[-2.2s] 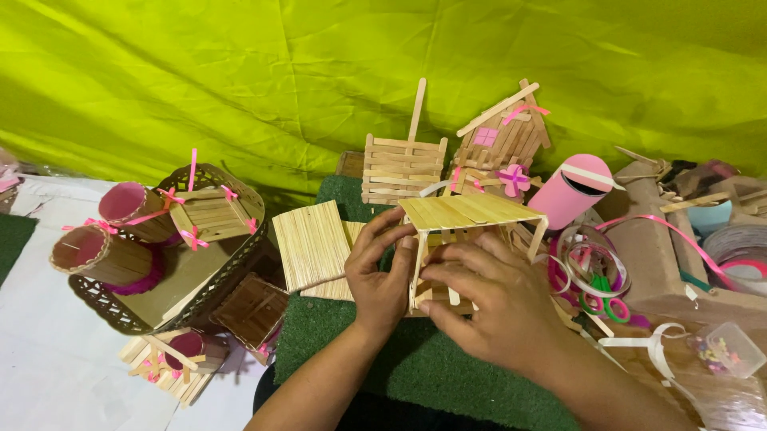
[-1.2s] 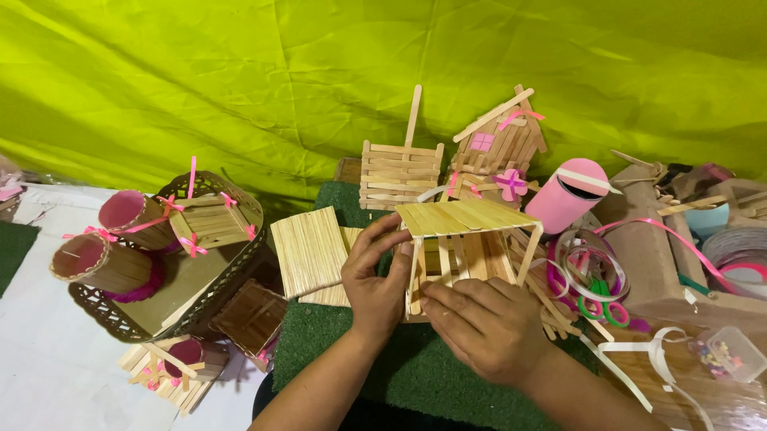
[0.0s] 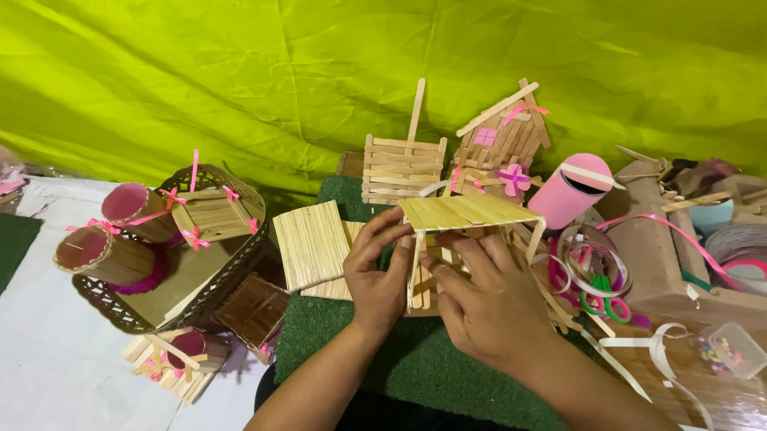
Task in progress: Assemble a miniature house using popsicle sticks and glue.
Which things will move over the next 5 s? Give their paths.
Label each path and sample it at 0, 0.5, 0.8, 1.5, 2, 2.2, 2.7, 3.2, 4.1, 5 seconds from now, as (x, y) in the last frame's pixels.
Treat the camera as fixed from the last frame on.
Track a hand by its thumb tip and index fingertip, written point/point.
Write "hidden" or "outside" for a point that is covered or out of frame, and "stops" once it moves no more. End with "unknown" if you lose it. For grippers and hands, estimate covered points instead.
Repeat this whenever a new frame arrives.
right hand: (445, 285)/(427, 261) (407, 309)/(417, 295) (415, 303)/(416, 300) (412, 315)/(410, 304) (417, 314)/(409, 303) (417, 306)/(412, 305) (420, 304)/(425, 304) (426, 301)/(425, 298) (425, 310)/(425, 304) (430, 272)/(436, 265)

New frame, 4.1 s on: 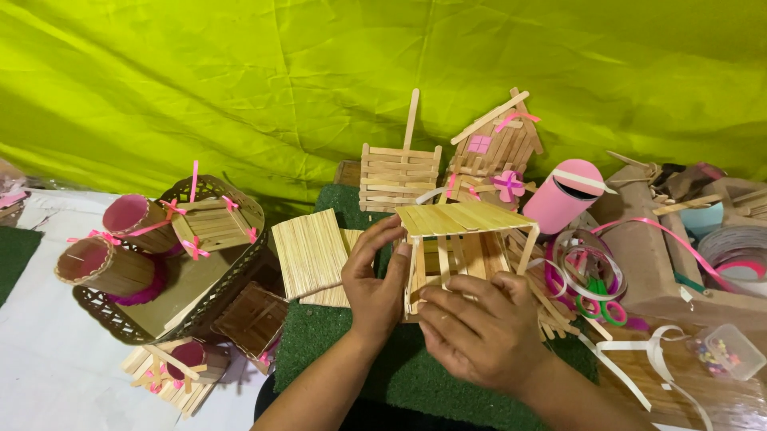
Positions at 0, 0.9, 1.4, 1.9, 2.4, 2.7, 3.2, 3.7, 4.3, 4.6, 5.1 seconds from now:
pale popsicle stick: (445, 265) (445, 265) (445, 265) (443, 273) (473, 267) (449, 267) (433, 272) (429, 274) (428, 275) (429, 276) (431, 282)
right hand: (421, 314)/(421, 308) (425, 277)/(431, 271) (478, 276)/(451, 268) (442, 306)/(449, 294) (479, 274)/(485, 269) (451, 292)/(457, 285) (438, 311)/(436, 299) (430, 309)/(432, 306) (428, 312)/(427, 304) (427, 311)/(428, 305) (448, 323)/(467, 301)

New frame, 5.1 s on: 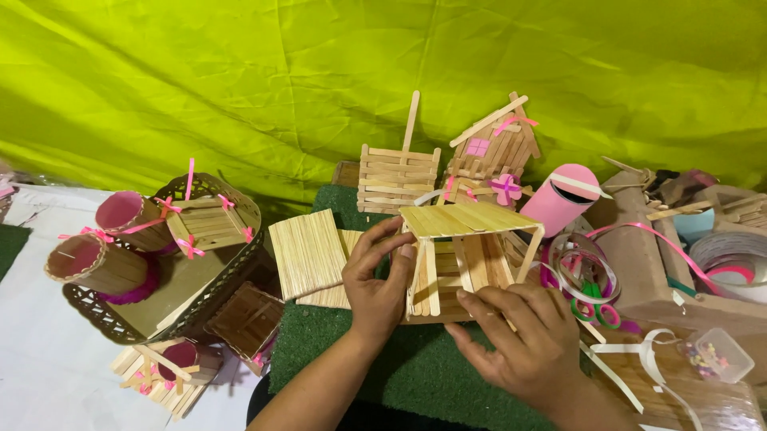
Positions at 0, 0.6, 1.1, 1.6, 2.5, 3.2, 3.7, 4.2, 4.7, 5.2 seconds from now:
pale popsicle stick: (464, 269) (472, 268) (466, 267) (447, 272) (440, 277) (440, 279) (441, 278) (441, 276) (445, 277) (458, 276)
right hand: (446, 321)/(465, 300) (463, 299)/(476, 292) (466, 293)/(477, 289) (439, 302)/(447, 295) (442, 309)/(446, 309) (443, 309)/(444, 311) (425, 324)/(445, 306) (443, 299)/(446, 300) (458, 314)/(450, 306) (463, 294)/(465, 299)

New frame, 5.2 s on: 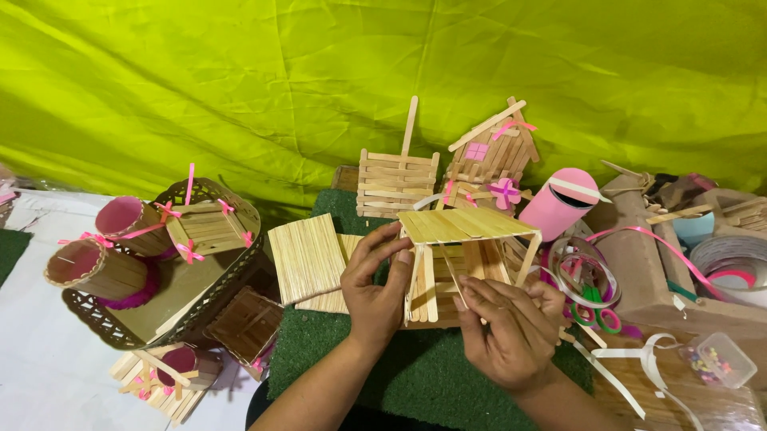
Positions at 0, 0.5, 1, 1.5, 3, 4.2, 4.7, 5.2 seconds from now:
pale popsicle stick: (454, 277) (447, 279) (437, 277) (434, 277) (436, 281) (439, 277) (444, 284) (444, 284)
tan popsicle stick: hidden hidden hidden hidden (471, 259) (471, 259) (478, 278) (509, 276)
right hand: (460, 295)/(462, 300) (459, 303)/(451, 302) (456, 315)/(440, 301) (443, 310)/(437, 308) (434, 321)/(440, 305) (434, 313)/(432, 306) (465, 312)/(484, 305) (517, 312)/(536, 299)

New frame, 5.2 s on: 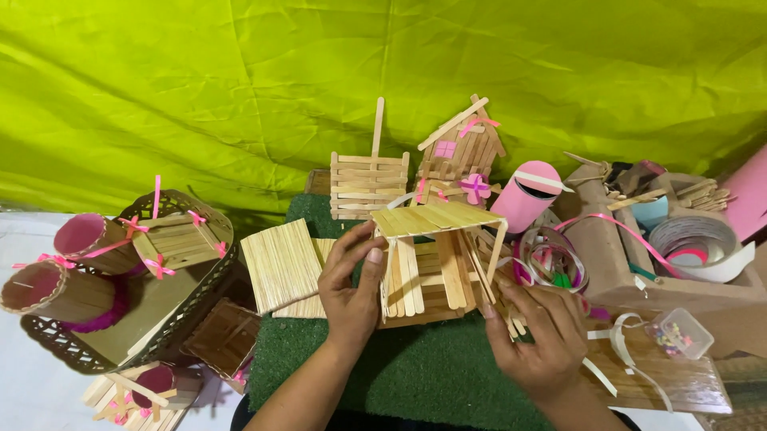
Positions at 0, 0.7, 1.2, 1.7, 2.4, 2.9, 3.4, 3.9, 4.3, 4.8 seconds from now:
tan popsicle stick: (478, 268) (485, 276) (437, 288) (425, 280) stops
right hand: (488, 303)/(505, 289) (504, 295)/(507, 292) (442, 315)/(441, 313) (428, 315)/(429, 314) (426, 313)/(427, 314) (430, 318)/(426, 313) (443, 304)/(439, 307) (427, 316)/(431, 308) (492, 310)/(487, 291) (473, 299)/(476, 299)

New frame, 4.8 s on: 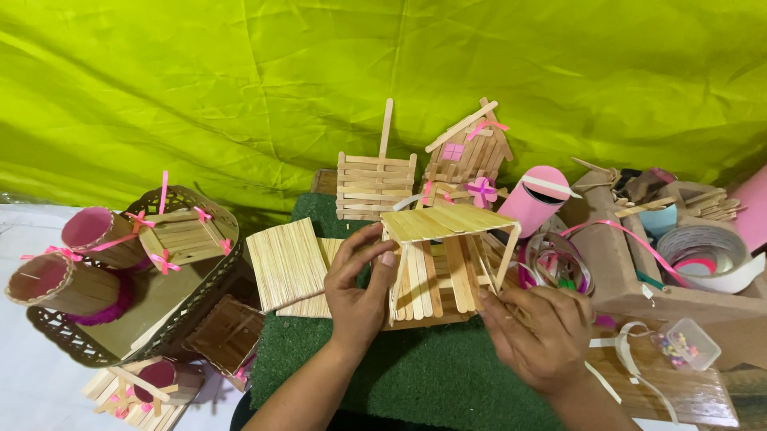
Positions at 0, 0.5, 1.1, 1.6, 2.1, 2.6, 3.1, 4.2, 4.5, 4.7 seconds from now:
popsicle stick house frame: (447, 250) (449, 250) (452, 252) (448, 251) (448, 251) (450, 251) (449, 251) (436, 255) stops
light wooden popsicle stick: (487, 268) (487, 269) (493, 272) (486, 265) (485, 265) (487, 265) (487, 269) (468, 279) stops
left hand: (390, 256)/(395, 246) (391, 257)/(394, 246) (393, 258)/(396, 246) (390, 258)/(394, 246) (390, 258)/(395, 247) (392, 259)/(394, 248) (391, 257)/(396, 247) (375, 257)/(378, 243) (367, 262)/(372, 242) (363, 270)/(372, 245)
right hand: (478, 299)/(482, 298) (504, 296)/(507, 299) (507, 292)/(510, 283) (493, 295)/(495, 282) (491, 292)/(496, 286) (491, 289)/(498, 291) (488, 296)/(491, 296) (493, 320)/(506, 311) (510, 317)/(516, 316) (520, 313)/(521, 305)

